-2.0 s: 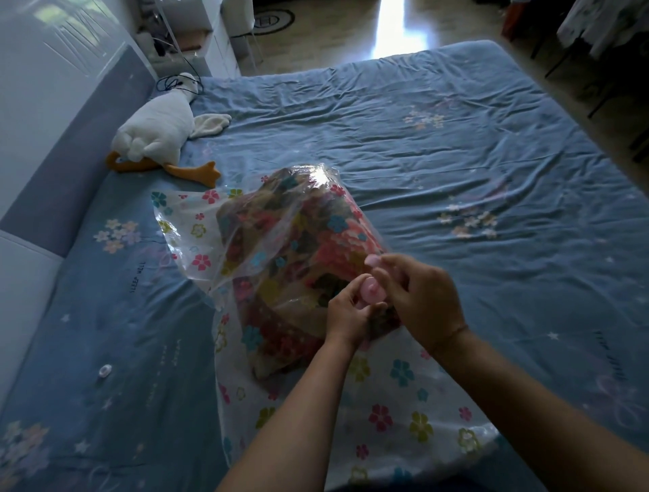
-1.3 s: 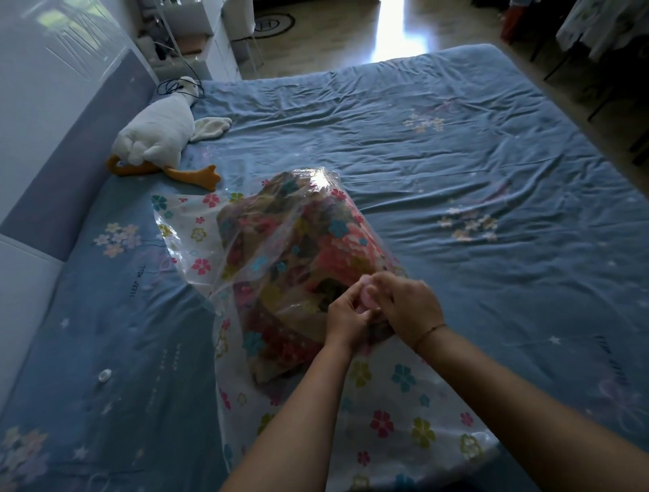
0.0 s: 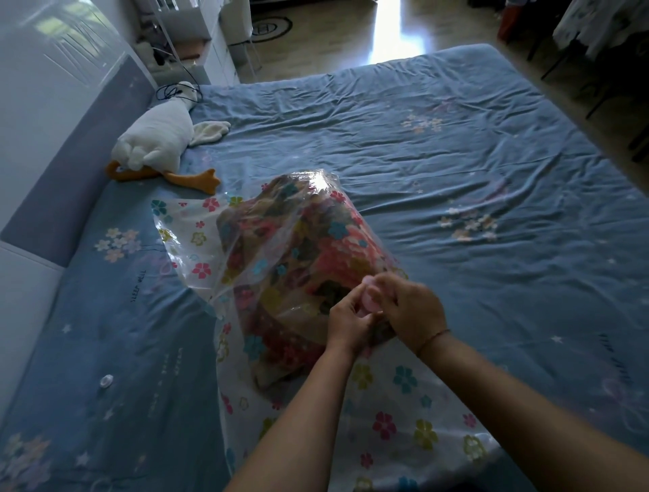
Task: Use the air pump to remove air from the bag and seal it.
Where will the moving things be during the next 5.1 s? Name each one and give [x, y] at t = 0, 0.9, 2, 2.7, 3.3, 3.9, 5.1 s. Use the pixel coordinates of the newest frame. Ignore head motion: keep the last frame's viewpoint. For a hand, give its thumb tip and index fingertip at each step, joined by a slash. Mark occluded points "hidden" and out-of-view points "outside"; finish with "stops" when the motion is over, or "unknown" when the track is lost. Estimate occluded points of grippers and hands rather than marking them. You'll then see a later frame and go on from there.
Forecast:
right hand: [366, 281]/[368, 278] [365, 282]/[369, 280] [376, 277]/[364, 277] [372, 289]/[366, 293] [360, 296]/[360, 301] [376, 260]/[368, 268] [356, 296]/[357, 302]

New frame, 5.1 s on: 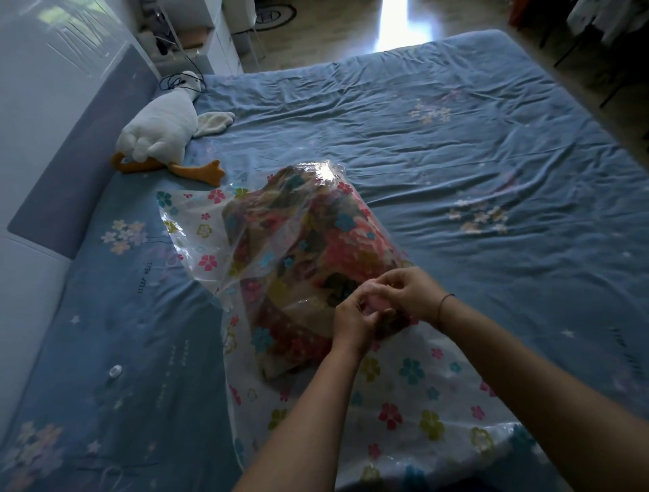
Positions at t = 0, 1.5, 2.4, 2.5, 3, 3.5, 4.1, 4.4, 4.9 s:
pink hand air pump: [379, 300] [377, 289] [376, 287] [380, 283] [378, 279] [381, 280] [380, 281] [381, 279] [382, 290]
left hand: [389, 311]/[381, 284] [390, 305]/[375, 276] [389, 306]/[377, 277] [390, 302]/[378, 273] [388, 301]/[377, 271] [390, 299]/[377, 271] [391, 296]/[381, 269] [391, 297]/[382, 271] [393, 304]/[391, 274]
right hand: [366, 289]/[367, 294] [368, 260]/[368, 266] [367, 256]/[369, 266] [378, 240]/[376, 245] [373, 231]/[374, 240] [372, 248]/[373, 258] [369, 258]/[369, 265] [372, 254]/[372, 261] [376, 274]/[376, 281]

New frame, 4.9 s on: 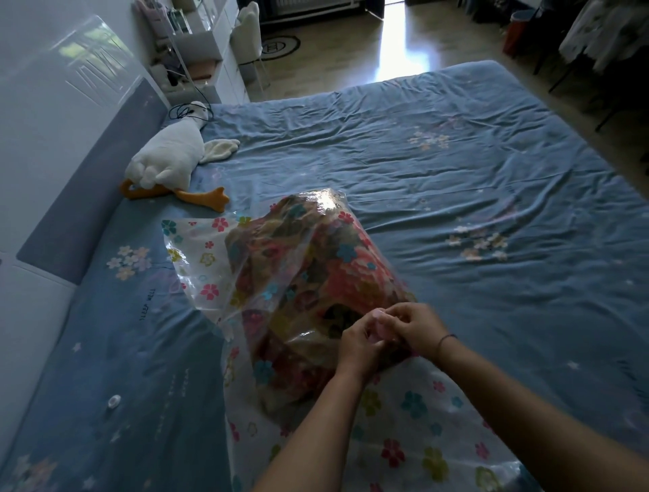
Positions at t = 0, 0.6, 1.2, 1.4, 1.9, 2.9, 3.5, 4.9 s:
pink hand air pump: [381, 327] [380, 314] [378, 313] [377, 324] [380, 325] [377, 314] [376, 322] [376, 327]
left hand: [393, 339]/[390, 309] [391, 334]/[380, 304] [389, 332]/[376, 303] [388, 337]/[379, 309] [389, 341]/[385, 314] [388, 334]/[377, 304] [387, 341]/[379, 314] [389, 342]/[382, 317]
right hand: [374, 312]/[375, 318] [370, 288]/[371, 294] [383, 268]/[374, 261] [370, 312]/[368, 312] [369, 311]/[387, 326] [398, 269]/[392, 293] [384, 295]/[384, 316] [382, 313]/[388, 332]

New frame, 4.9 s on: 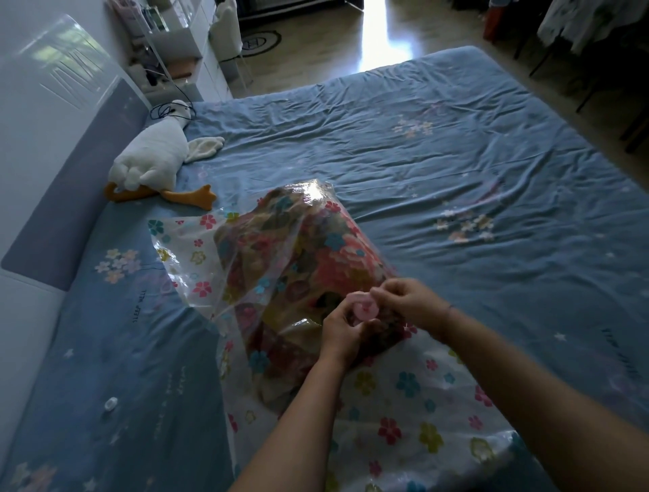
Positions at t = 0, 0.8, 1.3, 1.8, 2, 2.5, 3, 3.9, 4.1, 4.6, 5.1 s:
pink hand air pump: [365, 307] [379, 308] [383, 324] [386, 316] [384, 310] [376, 318] stops
left hand: [379, 322]/[371, 299] [402, 321]/[379, 291] [397, 339]/[380, 302] [408, 324]/[386, 294] [404, 317]/[385, 289] [405, 326]/[379, 296] [399, 331]/[379, 296] [397, 331]/[380, 300] [400, 324]/[378, 295] [400, 325]/[380, 296] [397, 327]/[381, 299]
right hand: [369, 292]/[375, 310] [398, 287]/[407, 311] [387, 312]/[405, 335] [392, 299]/[409, 324] [406, 282]/[415, 311] [377, 301]/[392, 325] [381, 308]/[402, 331] [377, 309]/[400, 331] [410, 285]/[423, 314] [392, 295]/[405, 318] [379, 307]/[398, 328]

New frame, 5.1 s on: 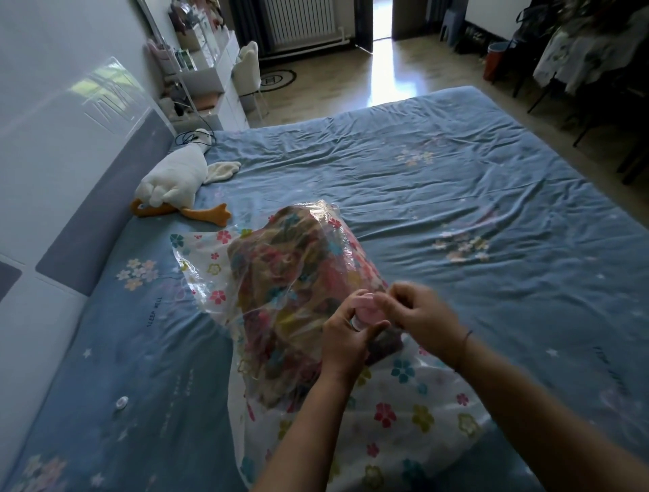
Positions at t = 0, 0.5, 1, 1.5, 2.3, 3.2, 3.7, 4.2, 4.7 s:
right hand: [369, 296]/[385, 314] [380, 302]/[394, 324] [377, 295]/[394, 322] [380, 269]/[394, 299] [373, 297]/[388, 320] [375, 296]/[389, 317] [383, 285]/[398, 313] [393, 253]/[398, 302] [397, 250]/[415, 281]

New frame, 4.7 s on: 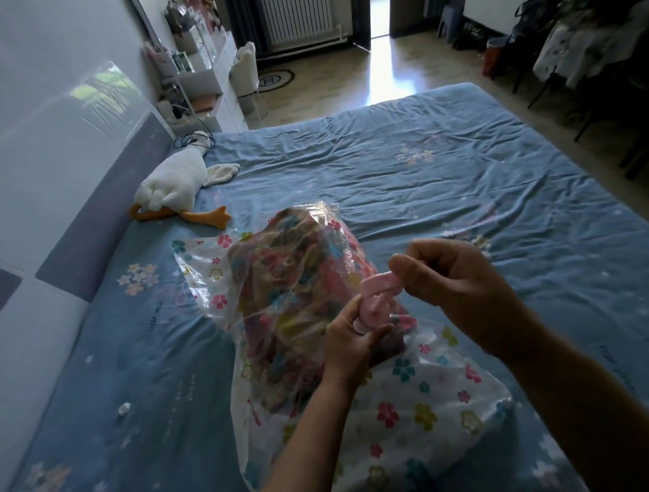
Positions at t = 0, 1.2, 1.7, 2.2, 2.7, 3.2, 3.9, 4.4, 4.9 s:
right hand: [396, 257]/[415, 288] [373, 287]/[400, 304] [375, 280]/[398, 301] [371, 264]/[395, 289] [379, 260]/[397, 284] [377, 262]/[400, 287] [364, 295]/[392, 309] [360, 280]/[384, 298] [368, 274]/[393, 293]

